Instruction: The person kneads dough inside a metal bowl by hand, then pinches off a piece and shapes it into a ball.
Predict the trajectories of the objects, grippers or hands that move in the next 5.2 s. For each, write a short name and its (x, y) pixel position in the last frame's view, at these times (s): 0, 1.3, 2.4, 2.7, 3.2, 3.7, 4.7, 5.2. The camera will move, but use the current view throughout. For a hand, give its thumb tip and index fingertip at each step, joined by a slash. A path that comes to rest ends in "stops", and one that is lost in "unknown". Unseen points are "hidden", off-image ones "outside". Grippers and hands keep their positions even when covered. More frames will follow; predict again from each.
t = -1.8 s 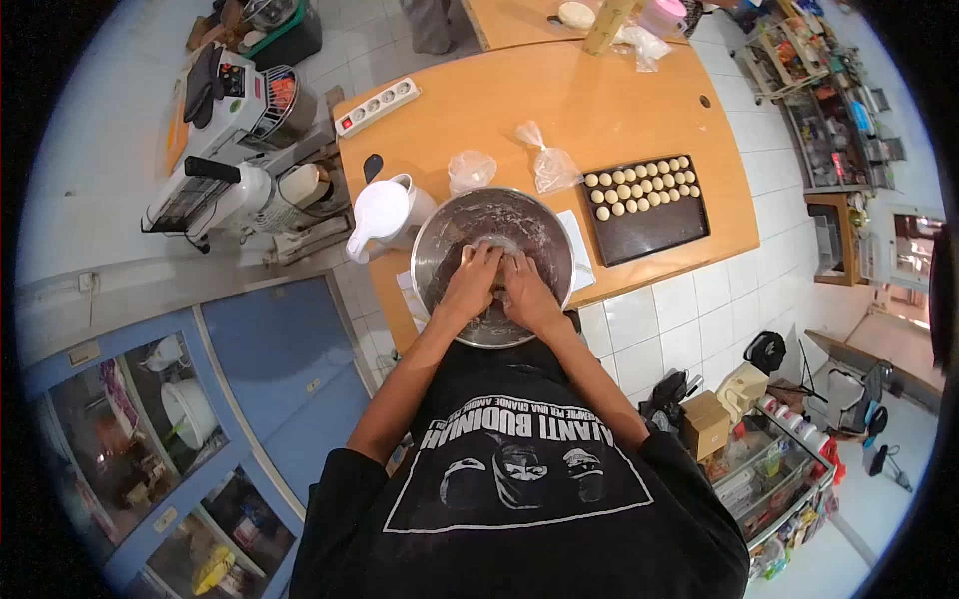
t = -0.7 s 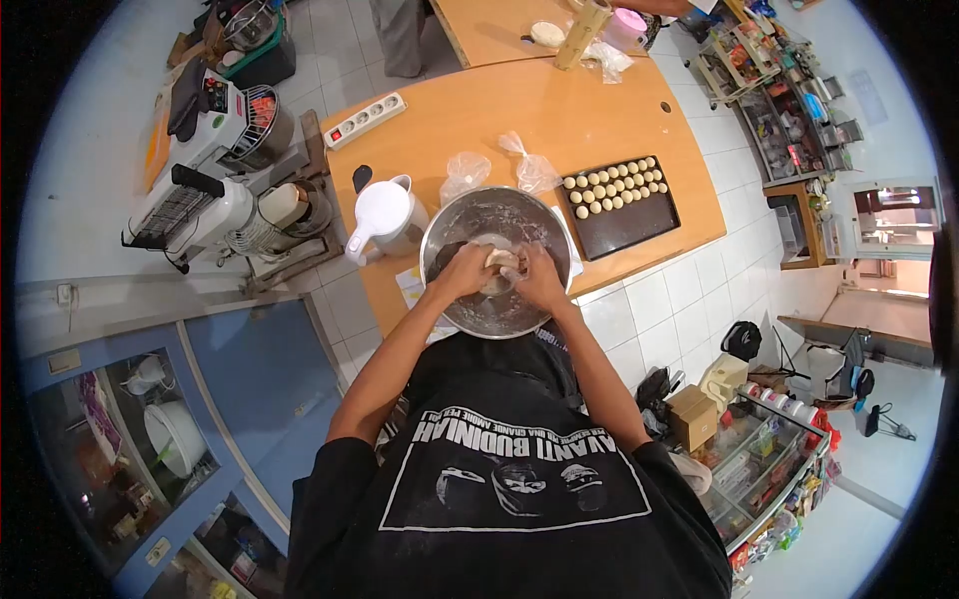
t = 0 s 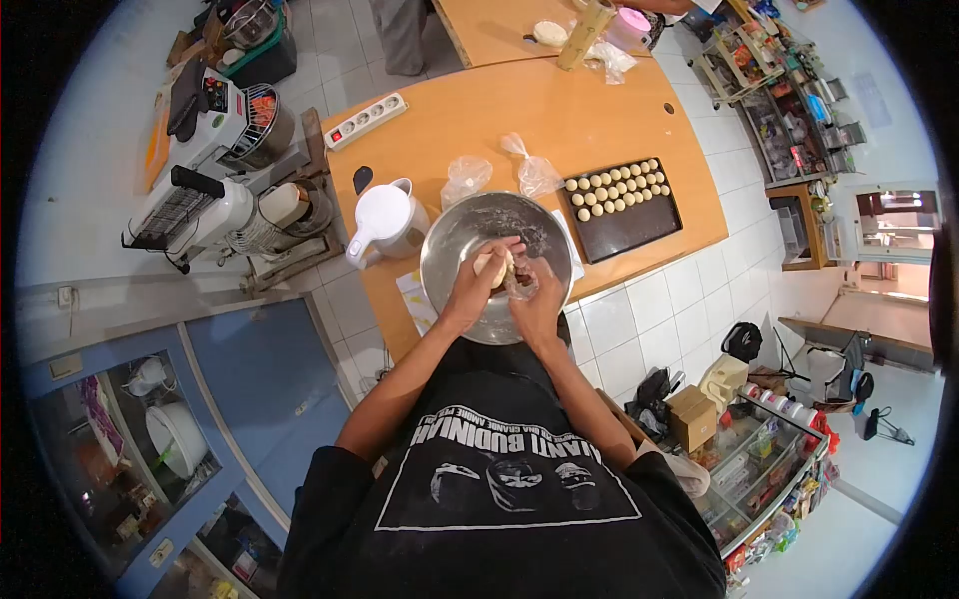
left hand: (502, 246)/(516, 239) (510, 284)/(506, 260) (475, 229)/(490, 254) (491, 236)/(489, 240) (489, 239)/(507, 237) (466, 245)/(492, 271) (488, 248)/(495, 271) (491, 250)/(502, 257)
right hand: (508, 277)/(511, 263) (521, 228)/(513, 253) (498, 260)/(501, 236) (517, 254)/(517, 238) (512, 241)/(492, 255) (509, 253)/(523, 235) (522, 249)/(514, 268) (520, 247)/(514, 257)

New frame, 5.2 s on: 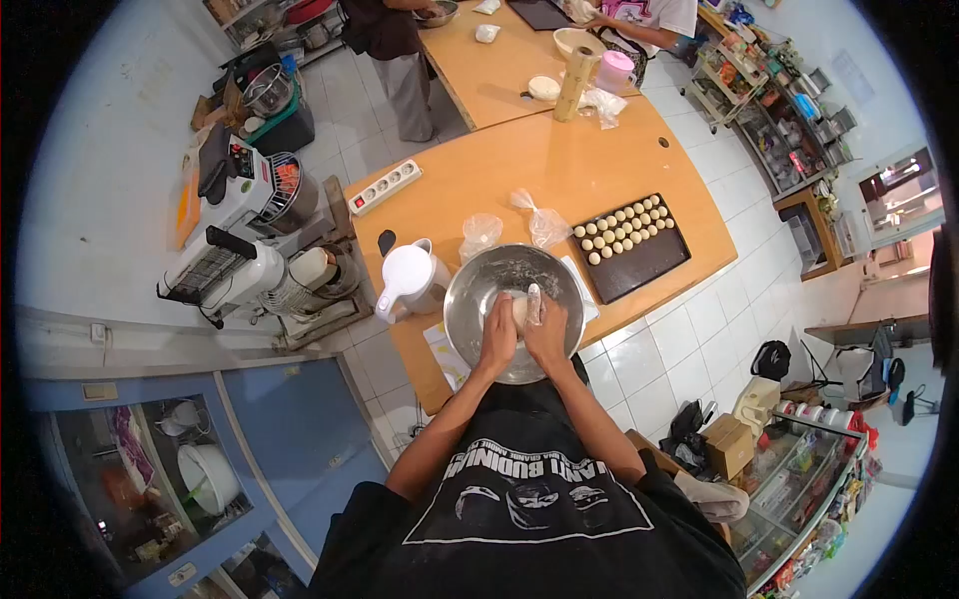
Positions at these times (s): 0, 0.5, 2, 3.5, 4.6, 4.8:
pale lump of dough: (520, 313) (527, 320) (520, 319) (536, 315) (510, 318) (555, 295)
left hand: (505, 296)/(516, 303) (510, 304)/(537, 305) (508, 302)/(511, 314) (512, 304)/(513, 297) (491, 281)/(532, 283) (473, 290)/(523, 288)
right hand: (530, 291)/(527, 301) (539, 288)/(537, 267) (525, 295)/(523, 319) (547, 279)/(535, 293) (514, 302)/(516, 283) (542, 276)/(542, 291)

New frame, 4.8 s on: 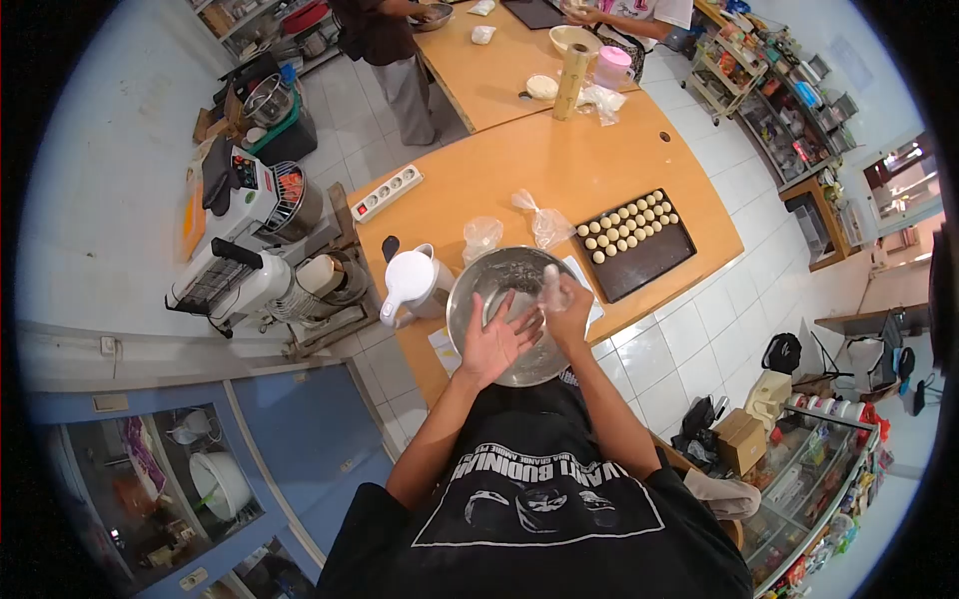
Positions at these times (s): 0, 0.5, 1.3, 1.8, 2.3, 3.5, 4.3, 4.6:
pale lump of dough: (556, 297) (509, 315) (554, 304) (524, 313) (523, 324) (521, 302) (508, 317) (502, 320)
left hand: (474, 295)/(523, 290) (501, 282)/(523, 284) (476, 297)/(520, 295) (499, 290)/(518, 299) (483, 291)/(538, 291) (485, 291)/(521, 284) (484, 303)/(503, 297) (480, 306)/(497, 296)
right hand: (542, 278)/(543, 293) (507, 302)/(518, 266) (540, 282)/(539, 302) (526, 289)/(534, 266) (513, 313)/(516, 303) (509, 291)/(512, 298) (507, 305)/(500, 286) (501, 327)/(490, 305)

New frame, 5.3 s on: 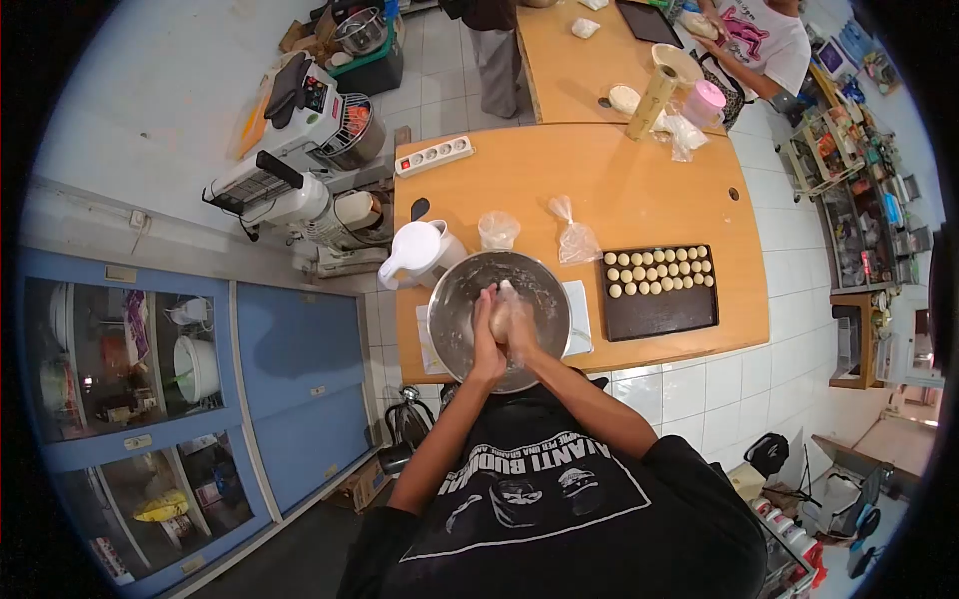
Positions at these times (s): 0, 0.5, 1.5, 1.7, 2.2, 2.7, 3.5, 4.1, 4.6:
pale lump of dough: (499, 317) (485, 326) (507, 322) (506, 321) (499, 320) (504, 314) (494, 325) (491, 312) (486, 299)
left hand: (475, 294)/(494, 286) (477, 297)/(496, 294) (494, 302)/(508, 284) (491, 299)/(501, 294) (458, 297)/(505, 290) (510, 314)/(496, 296) (471, 295)/(495, 293) (480, 287)/(495, 288) (466, 292)/(488, 285)
right hand: (502, 290)/(488, 299) (482, 311)/(483, 289) (507, 292)/(502, 296) (509, 300)/(508, 282) (485, 318)/(484, 297) (528, 276)/(505, 295) (491, 295)/(504, 301) (487, 299)/(499, 282) (480, 307)/(491, 275)

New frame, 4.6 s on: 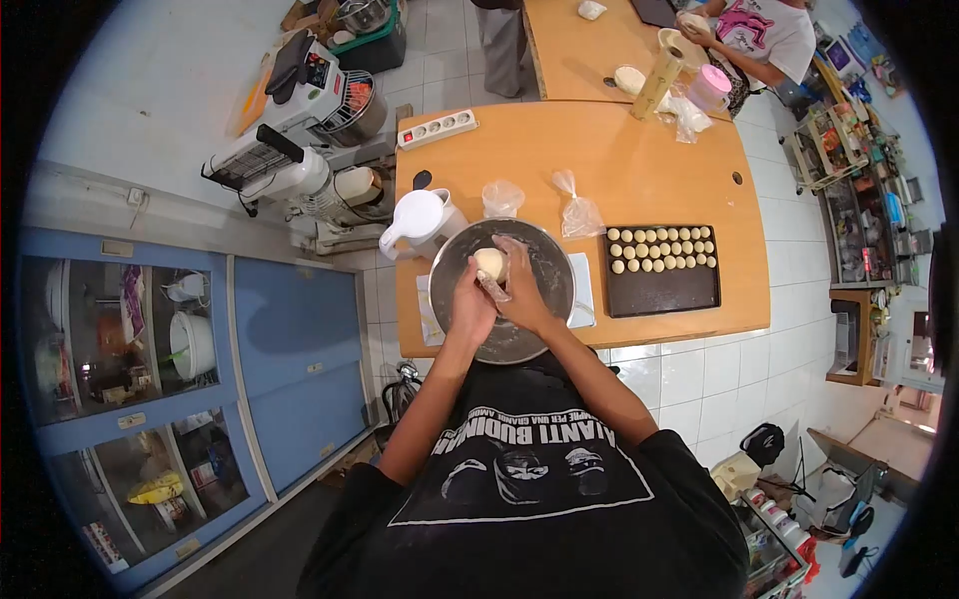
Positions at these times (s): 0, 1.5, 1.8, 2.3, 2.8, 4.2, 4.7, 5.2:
pale lump of dough: (490, 265) (493, 295) (490, 289) (485, 301) (484, 291) (488, 289) (491, 302) (494, 291)
left hand: (469, 258)/(491, 253) (483, 273)/(500, 271) (471, 269)/(492, 279) (469, 262)/(479, 270) (459, 265)/(484, 282) (479, 278)/(498, 266) (471, 259)/(488, 270) (479, 265)/(497, 292)
right hand: (483, 273)/(496, 241) (499, 260)/(495, 247) (492, 264)/(493, 254) (483, 290)/(487, 293) (491, 286)/(493, 272) (484, 272)/(498, 256) (492, 300)/(496, 299) (493, 309)/(490, 297)

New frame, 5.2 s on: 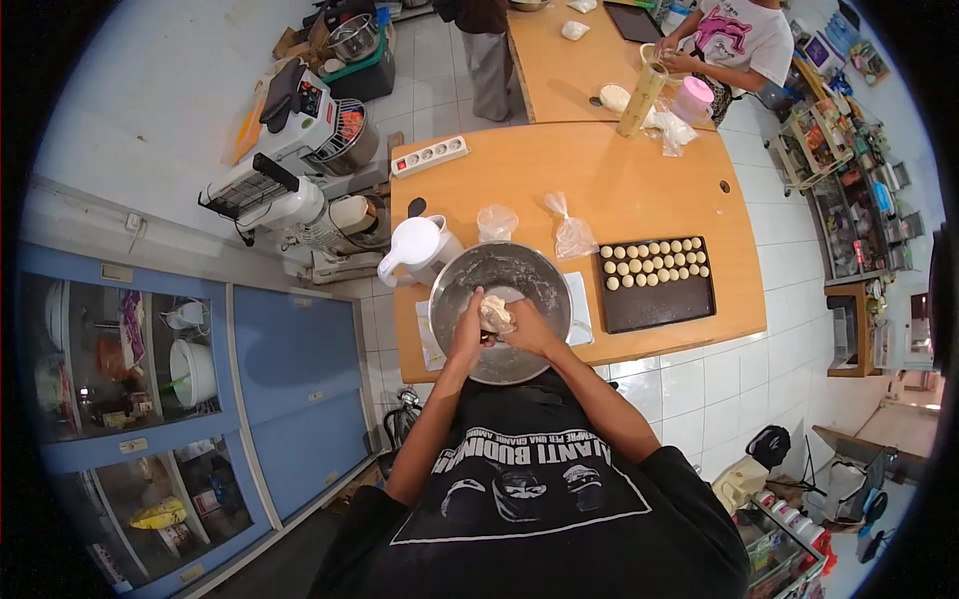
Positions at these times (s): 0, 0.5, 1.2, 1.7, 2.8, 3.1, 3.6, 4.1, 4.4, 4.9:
pale lump of dough: (493, 313) (493, 309) (501, 311) (493, 309) (499, 311) (495, 321) (482, 300) (516, 299) (521, 303) (506, 291)
left hand: (477, 288)/(496, 314) (483, 296)/(487, 306) (487, 294)/(492, 292) (479, 293)/(502, 291) (478, 288)/(494, 304) (471, 289)/(497, 306) (456, 284)/(474, 300) (497, 301)/(512, 312) (464, 290)/(489, 301) (513, 305)/(500, 281)
right hand: (493, 331)/(489, 319) (487, 299)/(488, 305) (509, 283)/(495, 294) (494, 292)/(501, 275) (502, 289)/(502, 304) (500, 291)/(503, 284) (504, 283)/(492, 287) (519, 273)/(509, 284) (514, 273)/(512, 298) (520, 277)/(505, 282)

